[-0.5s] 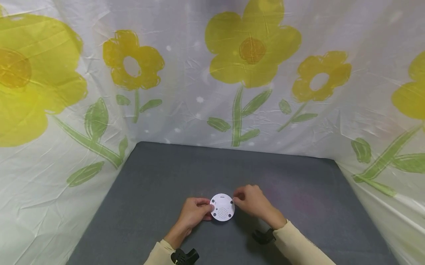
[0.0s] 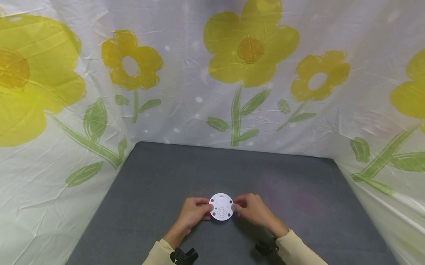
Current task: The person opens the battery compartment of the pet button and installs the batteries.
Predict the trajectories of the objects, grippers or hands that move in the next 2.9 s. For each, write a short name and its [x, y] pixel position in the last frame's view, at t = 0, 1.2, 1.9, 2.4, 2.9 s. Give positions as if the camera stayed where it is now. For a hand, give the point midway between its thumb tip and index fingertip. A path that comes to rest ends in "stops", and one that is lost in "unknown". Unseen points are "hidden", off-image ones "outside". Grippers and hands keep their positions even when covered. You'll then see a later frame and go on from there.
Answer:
round pink and white pet button: [221, 207] [222, 196] stops
left hand: [209, 205] [209, 194] [211, 194] stops
right hand: [227, 206] [228, 196] [228, 197] [228, 199] [229, 201]

